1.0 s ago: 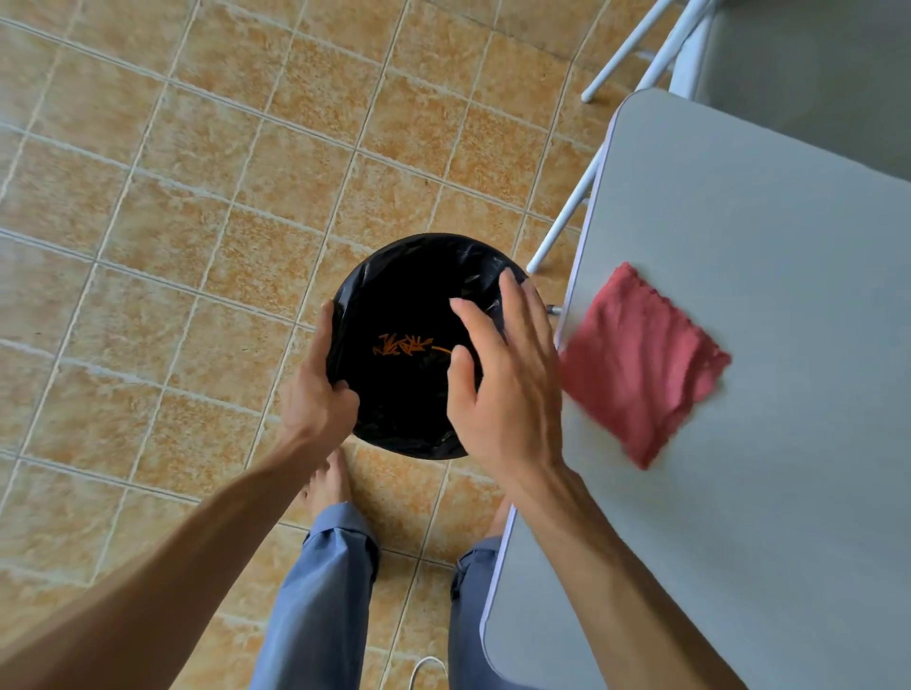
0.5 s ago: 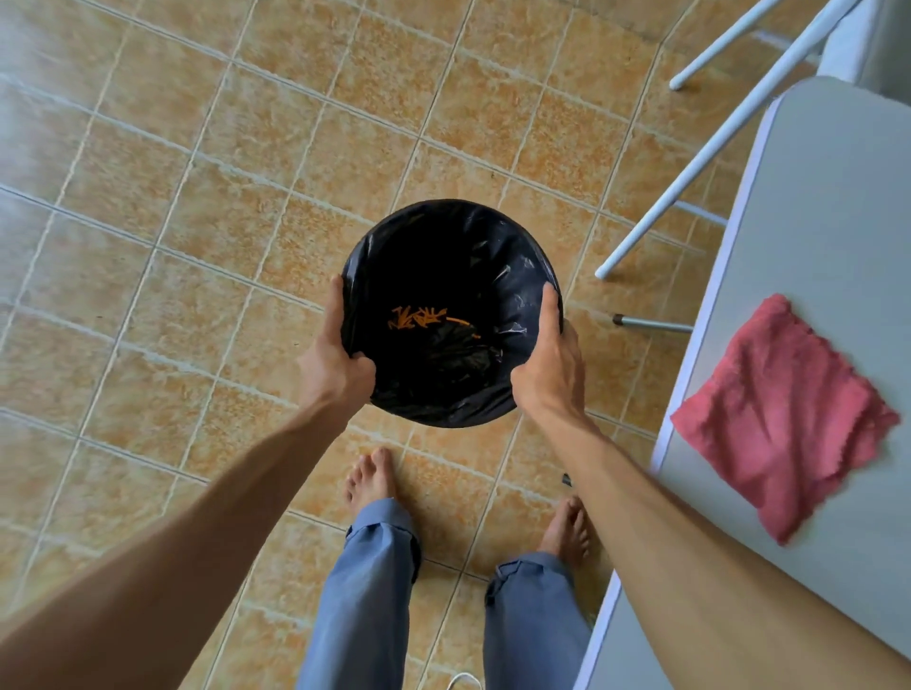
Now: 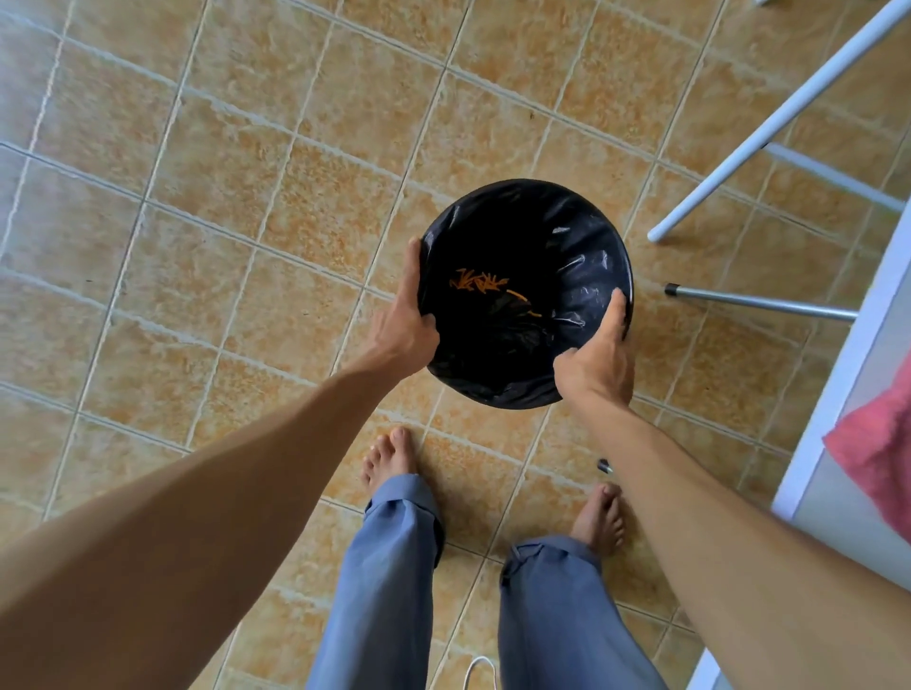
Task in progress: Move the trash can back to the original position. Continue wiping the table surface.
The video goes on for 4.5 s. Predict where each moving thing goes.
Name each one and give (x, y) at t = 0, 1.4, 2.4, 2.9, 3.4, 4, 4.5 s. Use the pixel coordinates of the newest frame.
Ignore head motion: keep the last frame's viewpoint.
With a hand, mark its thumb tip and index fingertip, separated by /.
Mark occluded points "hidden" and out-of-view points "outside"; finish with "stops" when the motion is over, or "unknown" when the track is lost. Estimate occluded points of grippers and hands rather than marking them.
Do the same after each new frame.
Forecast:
black round trash can: (524, 293) (543, 326) stops
pink cleaning cloth: (880, 448) (881, 333) outside outside (767, 464) outside outside
left hand: (427, 322)/(417, 236) (851, 553)/(860, 464) (844, 555)/(848, 469) (848, 550)/(844, 463) outside/(717, 614) outside/(702, 630) (839, 658)/(864, 574)
right hand: (576, 357)/(621, 290) outside/(905, 322) outside outside (807, 572)/(788, 492) outside outside

